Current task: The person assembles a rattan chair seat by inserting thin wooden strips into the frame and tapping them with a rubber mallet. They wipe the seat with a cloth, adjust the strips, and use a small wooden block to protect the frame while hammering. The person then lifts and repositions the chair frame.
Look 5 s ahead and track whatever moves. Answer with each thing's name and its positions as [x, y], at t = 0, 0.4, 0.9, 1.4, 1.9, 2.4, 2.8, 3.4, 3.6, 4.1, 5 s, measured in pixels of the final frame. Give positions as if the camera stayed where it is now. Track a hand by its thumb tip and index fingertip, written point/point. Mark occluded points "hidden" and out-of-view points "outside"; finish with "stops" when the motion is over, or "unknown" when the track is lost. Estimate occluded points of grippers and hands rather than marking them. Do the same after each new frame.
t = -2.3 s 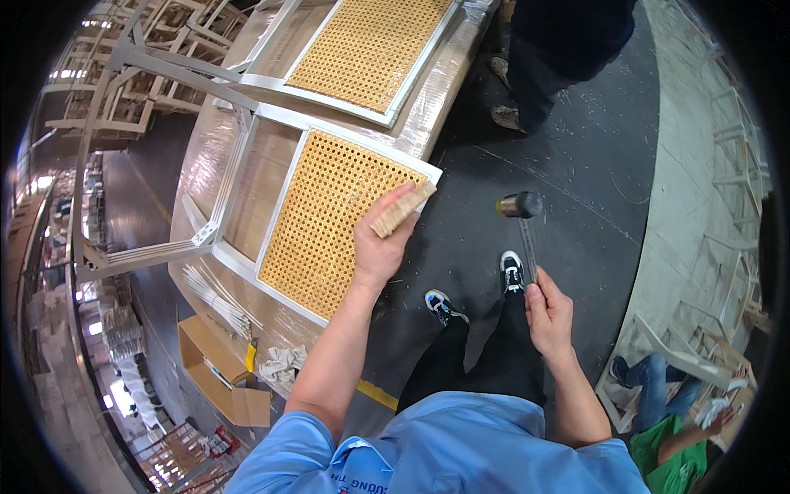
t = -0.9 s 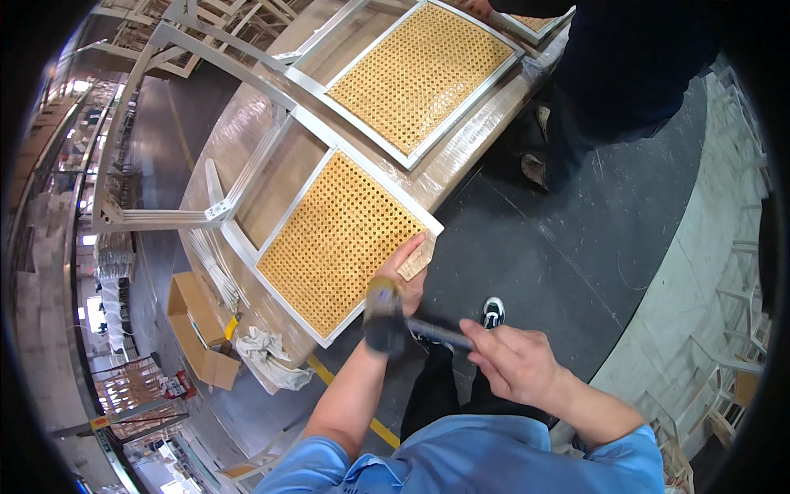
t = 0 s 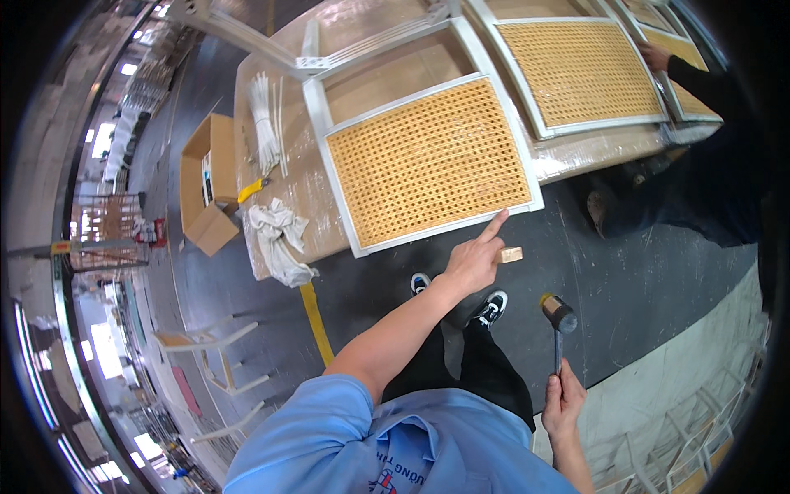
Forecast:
rubber mallet: [558, 340] [542, 327] [520, 323] [398, 280] [315, 147] [307, 152] stops
small wooden block: [510, 256] [415, 272] [398, 277] [316, 203] [307, 166] stops
white cloth rag: [280, 238] [280, 238] [280, 238] [280, 238] [290, 242] [269, 236] [371, 164] [385, 105] [420, 72] [460, 72] [346, 127]
left hand: [491, 259]/[499, 252] [404, 285]/[408, 273] [387, 290]/[390, 281] [315, 196]/[305, 179] [297, 250]/[296, 227] [272, 219]/[284, 212] [319, 195]/[336, 176] [342, 176]/[353, 163] [337, 171]/[350, 162] [344, 176]/[346, 168] [325, 174]/[340, 164]
right hand: [554, 377]/[559, 357] [546, 366]/[550, 347] [527, 359]/[532, 339] [407, 319]/[414, 293] [317, 174]/[328, 162] [260, 254]/[289, 216] [383, 189]/[414, 154] [409, 121]/[397, 110] [441, 94]/[428, 86] [457, 114]/[450, 101] [350, 162]/[346, 144]

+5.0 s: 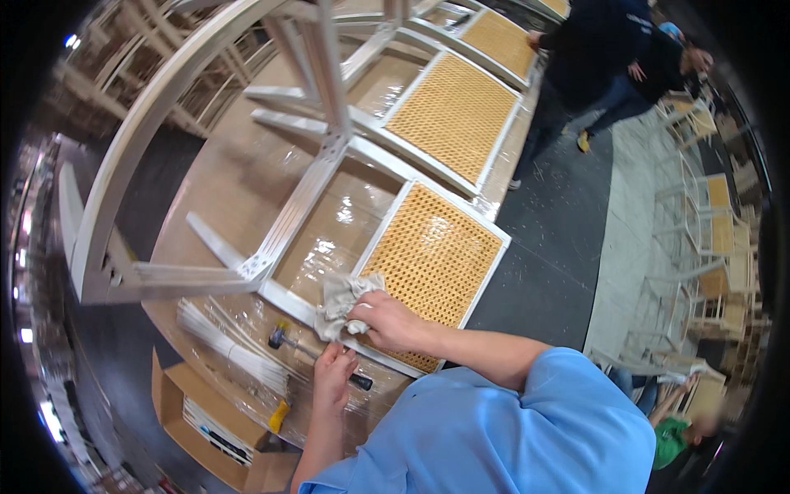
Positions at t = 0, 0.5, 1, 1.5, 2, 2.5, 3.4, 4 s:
white cloth rag: [344, 305] [510, 249] [423, 415] [340, 438] [319, 454] [311, 445] [263, 446] hidden
left hand: [350, 353]/[345, 335] [352, 344]/[349, 330] [361, 399]/[367, 379] [312, 479]/[342, 443] [324, 465]/[312, 442] [302, 479]/[285, 446] [290, 469]/[265, 448] [253, 421]/[229, 406]
right hand: [368, 329]/[353, 318] [506, 248]/[512, 245] [417, 401]/[414, 393] [307, 409]/[306, 407] [279, 432]/[285, 431] [278, 419]/[273, 419] [267, 477]/[255, 452] [460, 379]/[454, 356]

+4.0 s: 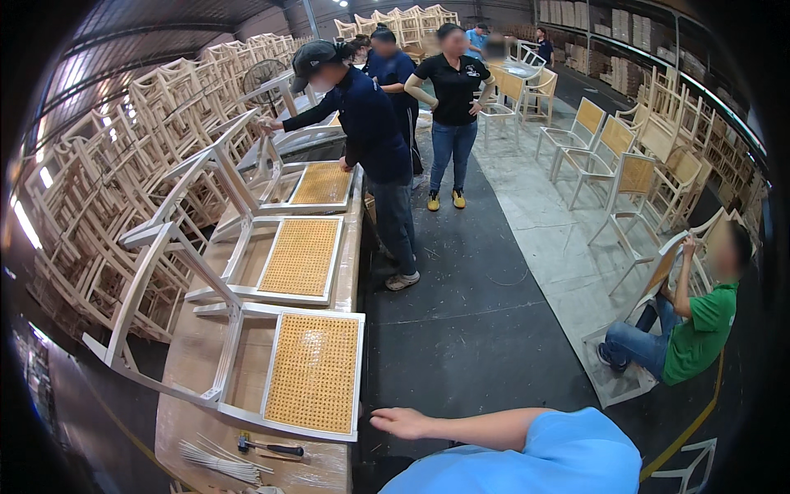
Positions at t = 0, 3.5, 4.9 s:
white chair frame with rattan back: [269, 364] [598, 122] [595, 202]
left hand: [229, 489]/[215, 485] [552, 236]/[550, 239] [585, 163]/[581, 161]
right hand: [369, 421]/[371, 412] [650, 53]/[654, 65] [593, 200]/[602, 194]

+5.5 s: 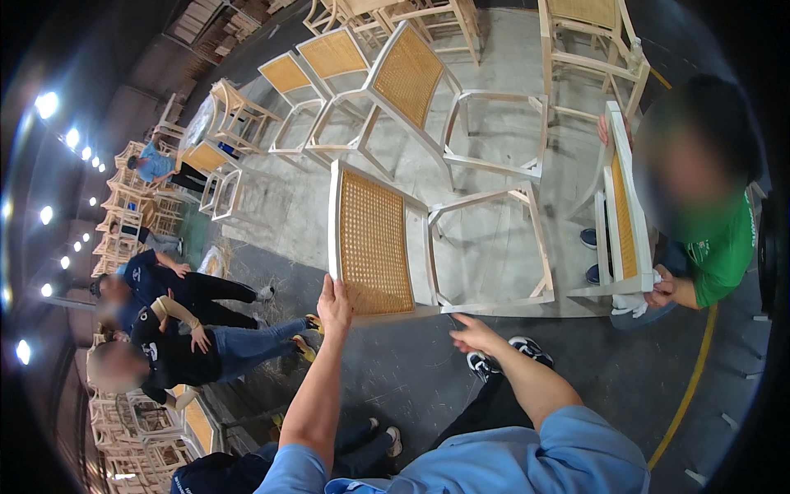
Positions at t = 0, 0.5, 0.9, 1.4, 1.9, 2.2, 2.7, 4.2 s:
left hand: [334, 277]/[325, 272] [334, 307]/[319, 295] [457, 455]/[455, 449] outside outside outside outside outside
right hand: [447, 334]/[450, 312] [405, 285]/[412, 245] [434, 305]/[416, 266] [440, 315]/[414, 266] [526, 352]/[525, 332] [539, 444]/[534, 435] outside outside

